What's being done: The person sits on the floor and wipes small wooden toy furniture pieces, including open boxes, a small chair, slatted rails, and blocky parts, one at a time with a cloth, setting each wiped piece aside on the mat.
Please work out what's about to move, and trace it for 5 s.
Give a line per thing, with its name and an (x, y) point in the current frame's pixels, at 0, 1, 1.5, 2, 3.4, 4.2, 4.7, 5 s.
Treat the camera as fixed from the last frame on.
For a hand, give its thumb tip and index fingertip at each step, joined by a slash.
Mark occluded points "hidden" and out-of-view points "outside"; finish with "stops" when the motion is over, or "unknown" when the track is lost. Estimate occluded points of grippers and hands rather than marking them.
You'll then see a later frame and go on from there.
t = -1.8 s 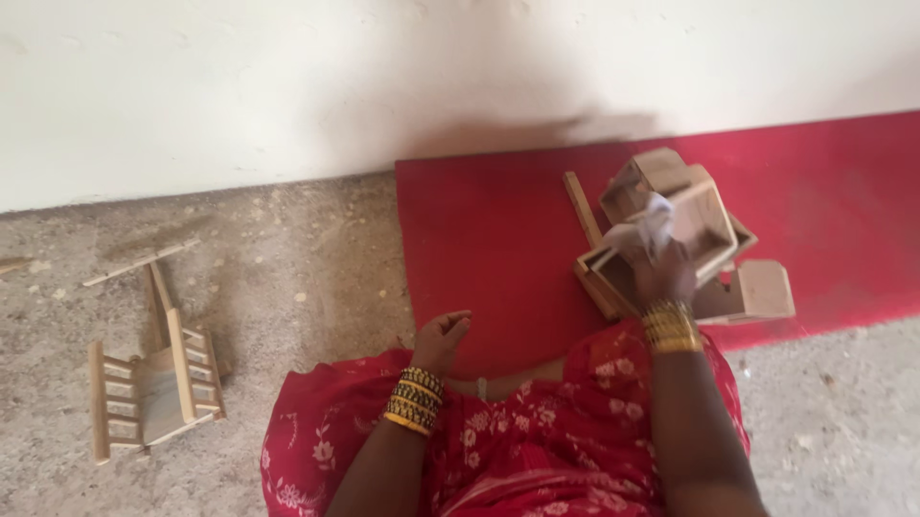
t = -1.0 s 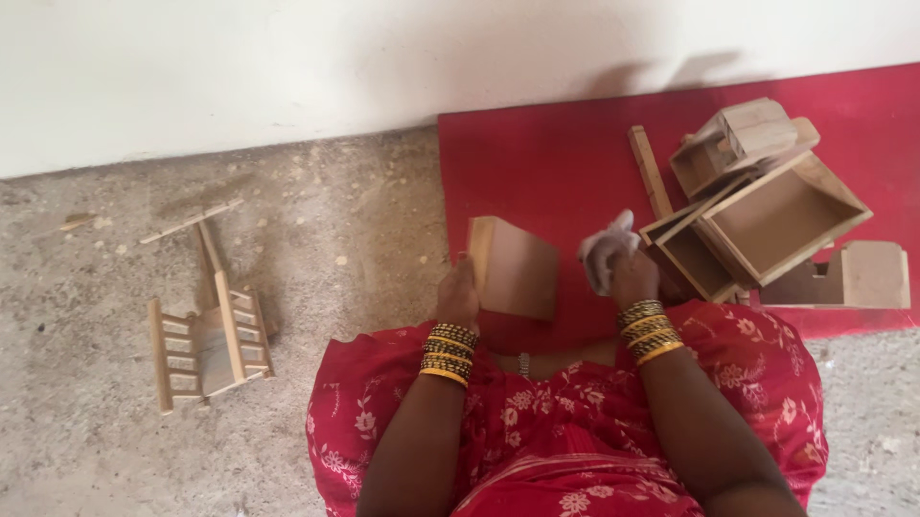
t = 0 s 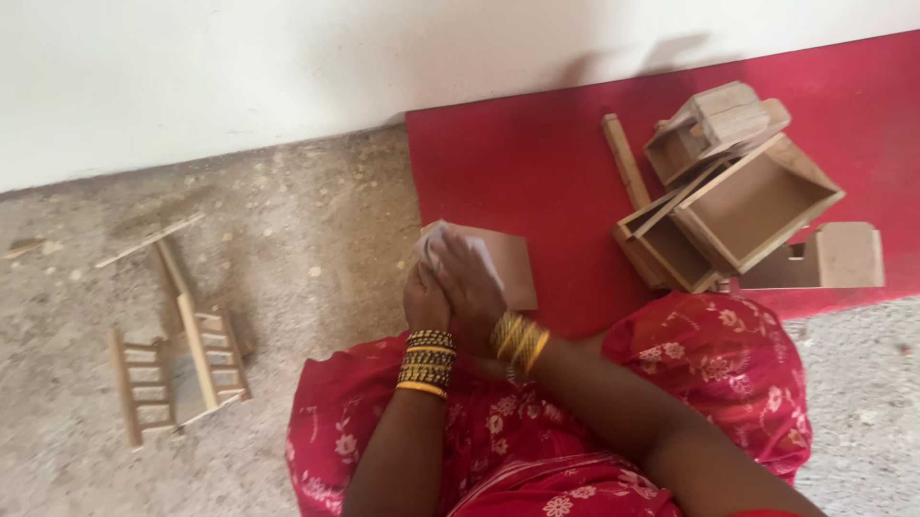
pale grey wiping cloth: (448, 250) (488, 240) (532, 249) (548, 270) (498, 302) (500, 319) (536, 290) (519, 301)
shallow open wooden box: (486, 267) (469, 260) (504, 275) (515, 293) (516, 315) (533, 296) stops
left hand: (422, 261)/(437, 263) (414, 251)/(428, 262) (459, 270)/(473, 262) (474, 290)/(485, 288) (453, 275)/(462, 301) (471, 275)/(484, 288) (475, 273)/(486, 292) (472, 272)/(485, 300)
right hand: (445, 273)/(437, 243) (487, 251)/(477, 222) (533, 188)/(521, 177) (517, 214)/(502, 207) (526, 231)/(525, 228) (501, 260)/(491, 245) (488, 284)/(483, 266) (513, 272)/(504, 265)

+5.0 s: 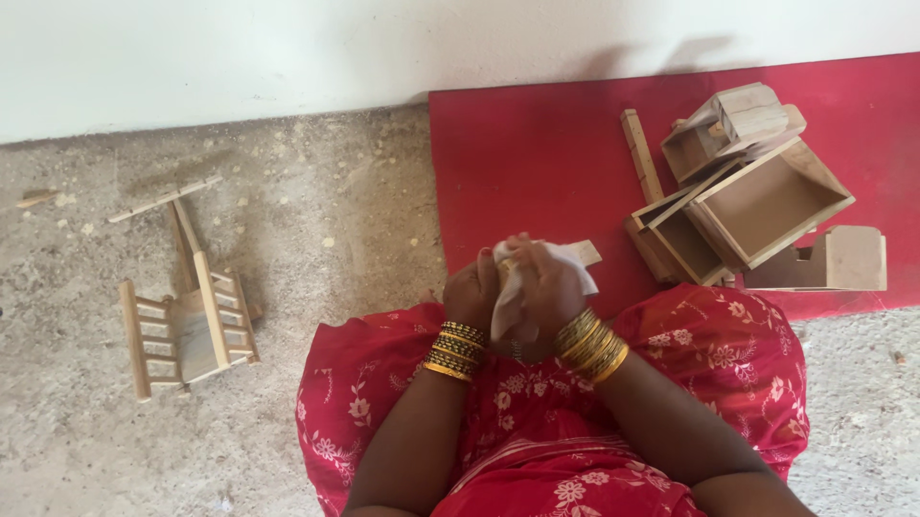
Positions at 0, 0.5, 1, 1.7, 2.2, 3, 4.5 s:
pale grey wiping cloth: (529, 284) (577, 261) (466, 262) (567, 301) (564, 300) (591, 219) (552, 216)
shallow open wooden box: (543, 276) (537, 275) (540, 261) (309, 228) (279, 266) (277, 275) (277, 275)
shallow open wooden box: (775, 203) (775, 203) (775, 203) (775, 203) (775, 203) (775, 203) (547, 264)
left hand: (485, 253)/(494, 282) (479, 246)/(487, 281) (563, 318)/(532, 297) (399, 207)/(357, 204) (329, 255)/(314, 250) (477, 271)/(465, 270) (523, 266)/(516, 247)
right hand: (526, 254)/(516, 248) (576, 237)/(577, 226) (493, 287)/(483, 266) (560, 284)/(551, 266) (569, 271)/(552, 261) (590, 214)/(597, 203) (523, 241)/(520, 226)

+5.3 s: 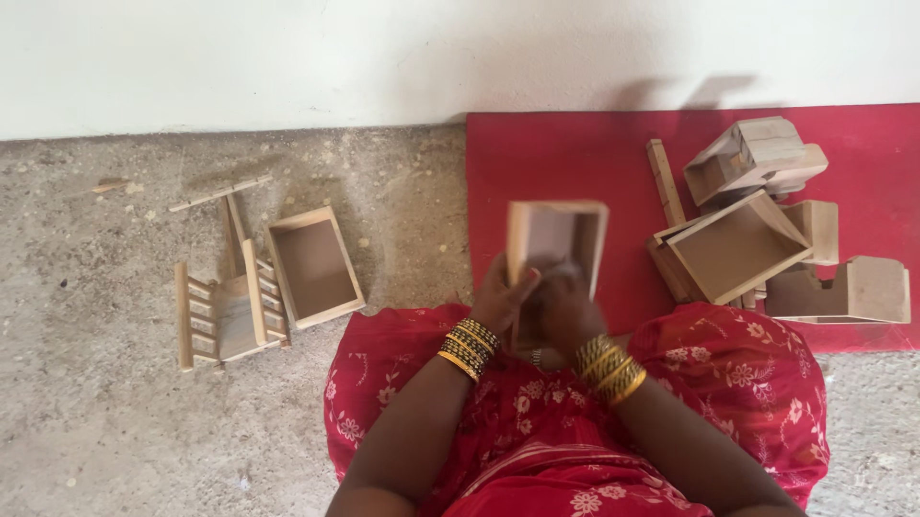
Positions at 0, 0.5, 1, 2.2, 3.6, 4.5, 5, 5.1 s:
pale grey wiping cloth: (561, 273) (586, 282) (594, 287) (574, 229) (592, 329) (669, 260) (626, 260) (573, 278)
shallow open wooden box: (555, 270) (549, 263) (518, 270) (545, 289) (388, 227) (378, 240) stops
shallow open wooden box: (739, 247) (739, 247) (739, 247) (739, 247) (739, 247) (734, 248) (659, 248) (602, 254)
left hand: (533, 270)/(526, 252) (500, 246)/(526, 250) (467, 244)/(497, 244) (540, 276)/(544, 295) (429, 196)/(412, 183) (443, 205)/(425, 190) (527, 277)/(515, 266) (535, 265)/(523, 256)
right hand: (541, 317)/(537, 286) (562, 278)/(554, 265) (620, 263)/(606, 275) (569, 215)/(565, 212) (589, 298)/(583, 296) (667, 235)/(686, 231) (603, 276)/(606, 260) (559, 308)/(557, 296)

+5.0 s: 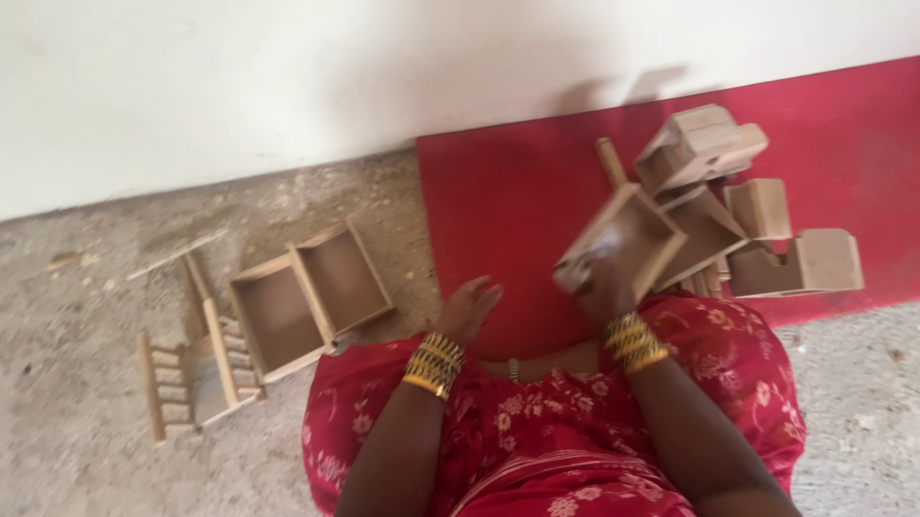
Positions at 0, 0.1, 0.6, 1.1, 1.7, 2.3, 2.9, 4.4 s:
pale grey wiping cloth: (592, 258) (544, 285) (530, 240) (525, 244) (502, 309) (602, 235) (564, 249) (576, 302)
shallow open wooden box: (621, 244) (566, 258) (538, 297) (532, 297) (512, 280) (542, 293) (511, 281) (280, 285)
left hand: (499, 291)/(487, 279) (504, 277)/(494, 268) (514, 284)/(496, 243) (513, 286)/(489, 243) (478, 269)/(461, 246) (447, 253)/(481, 273) (432, 264)/(470, 259) (343, 278)/(336, 283)
right hand: (573, 277)/(574, 262) (535, 315)/(530, 304) (527, 281)/(520, 245) (536, 272)/(529, 256) (494, 352)/(507, 336) (638, 224)/(619, 233) (545, 226)/(584, 212) (580, 272)/(575, 273)

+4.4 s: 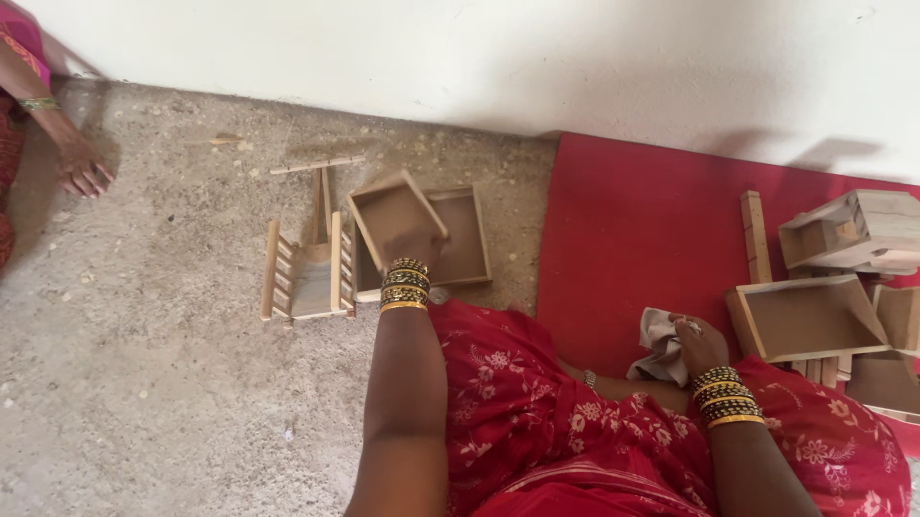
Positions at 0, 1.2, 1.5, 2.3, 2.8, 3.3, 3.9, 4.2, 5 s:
pale grey wiping cloth: (658, 345) (648, 300) (589, 318) (653, 273) (593, 320) (618, 297) (650, 268) (622, 302) (657, 345)
shallow open wooden box: (398, 223) (393, 245) stops
shallow open wooden box: (809, 317) (675, 289) (615, 294) (638, 324) (613, 294) (644, 307) (624, 302) (632, 284) (576, 227)
left hand: (448, 238)/(437, 240) (589, 300)/(569, 291) (589, 292)/(586, 280) (612, 325)/(606, 283) (589, 287)/(583, 271) (550, 251)/(572, 264) (549, 269)/(580, 274) (549, 266)/(580, 270) (506, 235)/(523, 242)
right hand: (676, 316)/(667, 316) (632, 333)/(627, 326) (571, 358)/(566, 340) (625, 308)/(631, 282) (570, 362)/(580, 350) (750, 292)/(750, 286) (614, 278)/(635, 251) (585, 319)/(602, 290) (671, 317)/(670, 319)

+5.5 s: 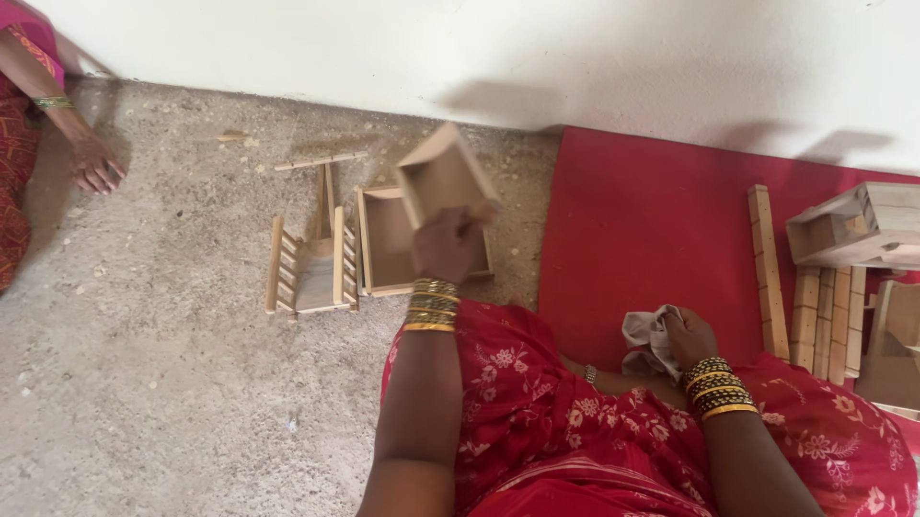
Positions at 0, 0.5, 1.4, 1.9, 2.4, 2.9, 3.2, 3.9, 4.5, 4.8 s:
pale grey wiping cloth: (650, 340) (644, 340) (641, 332) (667, 313) (740, 304) (629, 314) (557, 260) (630, 313) (625, 323) (621, 322)
shallow open wooden box: (447, 182) (468, 221) (462, 226) stops
long notched wooden rail: (768, 271) (768, 271) (768, 271) (768, 271) (748, 275) (593, 280) (621, 297) (591, 249) (446, 181) (361, 171)
left hand: (482, 223)/(468, 215) (489, 263)/(484, 258) (534, 268)/(527, 256) (573, 298)/(562, 287) (591, 288)/(578, 278) (508, 215)/(536, 215) (524, 219)/(554, 213) (618, 266)/(612, 269) (472, 194)/(452, 198) (389, 182)/(343, 166)
right hand: (666, 309)/(660, 315) (660, 311)/(653, 310) (642, 307)/(651, 306) (670, 334)/(667, 311) (719, 302)/(753, 290) (612, 315)/(611, 294) (554, 269)/(560, 245) (599, 311)/(611, 309) (604, 309)/(627, 311) (604, 307)/(623, 310)

